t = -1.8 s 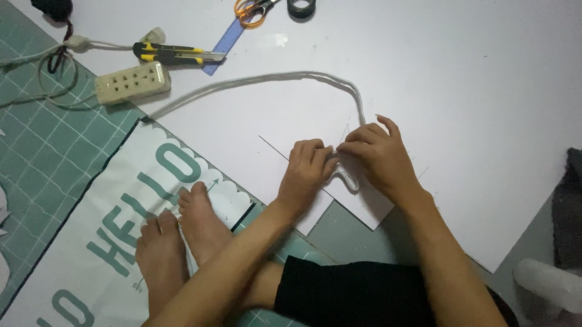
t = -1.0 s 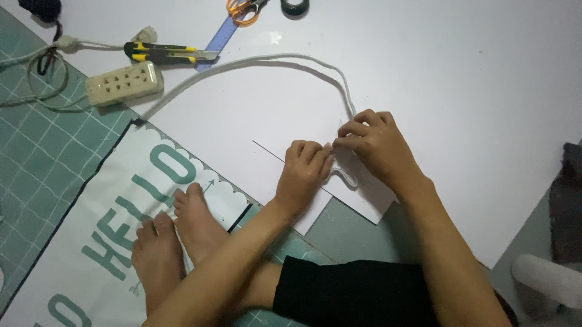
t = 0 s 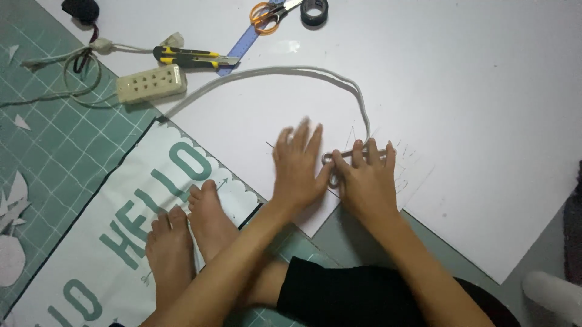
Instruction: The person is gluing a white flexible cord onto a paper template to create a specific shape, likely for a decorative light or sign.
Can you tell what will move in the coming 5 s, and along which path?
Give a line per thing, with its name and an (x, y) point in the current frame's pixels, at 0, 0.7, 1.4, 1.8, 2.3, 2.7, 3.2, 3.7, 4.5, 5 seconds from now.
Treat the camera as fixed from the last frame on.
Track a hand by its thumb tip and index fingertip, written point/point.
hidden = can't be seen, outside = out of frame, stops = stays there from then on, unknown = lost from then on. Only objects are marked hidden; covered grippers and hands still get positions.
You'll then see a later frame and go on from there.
left hand: (330, 163)/(323, 130) (334, 167)/(322, 122) (339, 163)/(318, 127) (337, 170)/(329, 133) (338, 165)/(324, 133) (347, 178)/(338, 161) (349, 184)/(344, 165) (343, 186)/(340, 165) (346, 186)/(327, 159) (342, 187)/(336, 164)
right hand: (340, 173)/(333, 154) (341, 172)/(332, 153) (344, 172)/(332, 153) (345, 173)/(333, 154) (368, 155)/(354, 144) (366, 151)/(356, 138) (361, 153)/(354, 139) stops

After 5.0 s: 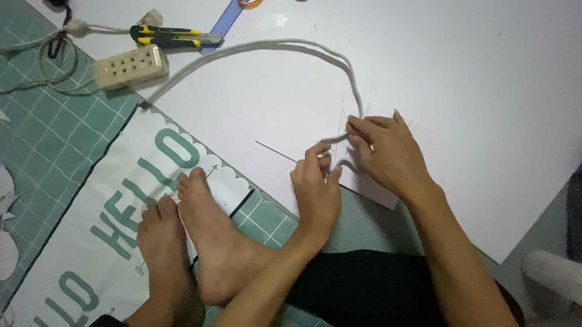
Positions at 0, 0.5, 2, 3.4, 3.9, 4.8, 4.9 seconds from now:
white flexible cord: (358, 100) (359, 101) (361, 103) (377, 114) (377, 113) (373, 124) (372, 127)
paper template with clear sheet: (340, 153) (340, 153) (340, 153) (351, 145) (350, 148) (349, 149) (347, 153)
left hand: (338, 171)/(330, 147) (339, 168)/(324, 142) (331, 173)/(322, 137) (334, 157)/(323, 129) (333, 155)/(329, 131) (320, 145)/(325, 136) (326, 134)/(326, 138)
right hand: (354, 138)/(350, 121) (357, 140)/(351, 121) (366, 119)/(368, 115) (382, 138)/(392, 123) (384, 125)/(393, 126) (412, 113)/(405, 106) (413, 111)/(407, 103)

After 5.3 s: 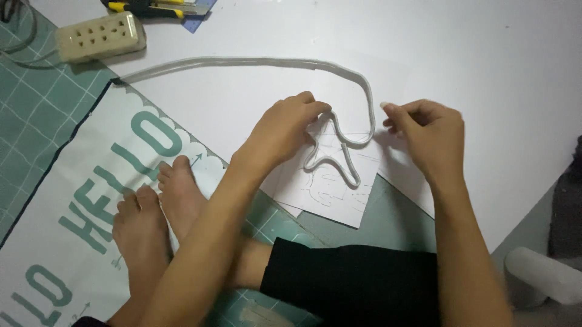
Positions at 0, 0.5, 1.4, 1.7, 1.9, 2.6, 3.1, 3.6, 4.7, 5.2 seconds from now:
white flexible cord: (372, 118) (372, 102) (360, 91) (359, 95) (362, 100) (368, 107) (383, 113) (367, 109) (364, 101) (365, 112)
white glue bottle: (545, 274) (545, 274) (545, 274) (545, 274) (545, 274) (545, 274) (580, 271) (420, 170) (365, 147) (533, 220)
left hand: (305, 140)/(327, 110) (312, 152)/(325, 115) (316, 152)/(329, 118) (315, 153)/(331, 117) (314, 153)/(329, 118) (315, 152)/(326, 115) (325, 152)/(337, 114) (317, 153)/(320, 111) (314, 155)/(316, 110) (315, 159)/(317, 111)
right hand: (391, 113)/(393, 116) (373, 122)/(378, 115) (369, 104)/(373, 96) (362, 115)/(367, 101) (360, 139)/(354, 129) (511, 184)/(497, 177) (547, 253)/outside (398, 192)/(445, 156) (366, 168)/(369, 127) (499, 226)/(578, 214)

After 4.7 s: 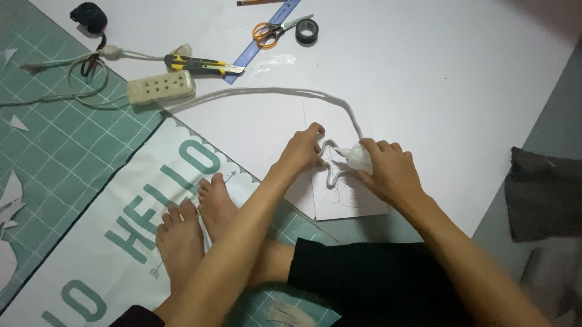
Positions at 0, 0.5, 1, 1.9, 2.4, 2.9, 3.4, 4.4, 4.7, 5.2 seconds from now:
paper template with clear sheet: (346, 159) (346, 159) (346, 159) (345, 162) (337, 175) (342, 177) stops
white glue bottle: (360, 157) (485, 201) (527, 265) (517, 281) stops
left hand: (322, 166)/(322, 133) (323, 169)/(323, 133) (325, 164)/(327, 142) (326, 166)/(321, 139) (315, 167)/(326, 135) (321, 166)/(322, 147) (330, 170)/(323, 150) (331, 168)/(332, 158) stops
right hand: (363, 172)/(363, 142) (462, 206)/(511, 190) (510, 261)/(563, 270) (351, 184)/(363, 147) (342, 160)/(336, 147) (343, 163)/(334, 150) (340, 165)/(332, 152) (344, 164)/(331, 156) (341, 162)/(334, 153) (336, 155)/(337, 152)

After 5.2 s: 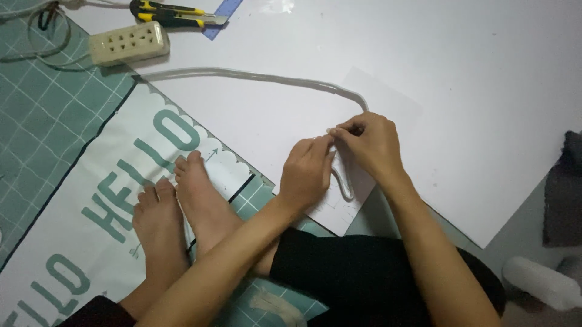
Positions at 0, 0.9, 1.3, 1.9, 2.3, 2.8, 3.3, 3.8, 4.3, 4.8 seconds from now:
left hand: (332, 148)/(332, 134) (331, 145)/(331, 139) (334, 147)/(333, 139) (331, 133)/(333, 124) (334, 142)/(335, 128) (328, 146)/(331, 126) (317, 146)/(321, 138) (319, 146)/(325, 137) (319, 142)/(323, 131) (320, 142)/(322, 133)

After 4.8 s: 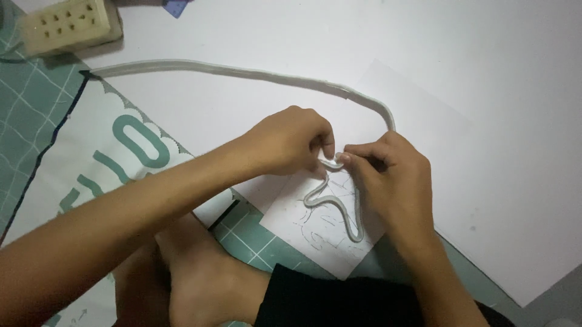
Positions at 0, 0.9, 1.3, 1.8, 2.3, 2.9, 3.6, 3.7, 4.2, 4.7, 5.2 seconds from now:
left hand: (319, 172)/(321, 159) (332, 162)/(326, 152) (324, 169)/(320, 162) (325, 162)/(341, 138) (328, 166)/(348, 139) (330, 162)/(344, 140) (320, 170)/(330, 161) (320, 168)/(330, 159) (319, 169)/(326, 163) (332, 178)/(336, 175) (348, 204)/(338, 170)
right hand: (343, 156)/(347, 151) (350, 163)/(348, 157) (349, 162)/(347, 156) (343, 163)/(345, 158) (344, 163)/(345, 159) (345, 162)/(347, 158) (349, 159)/(344, 154) (349, 159)/(345, 153) (350, 160)/(346, 156) (350, 161)/(348, 152) (358, 159)/(360, 153)

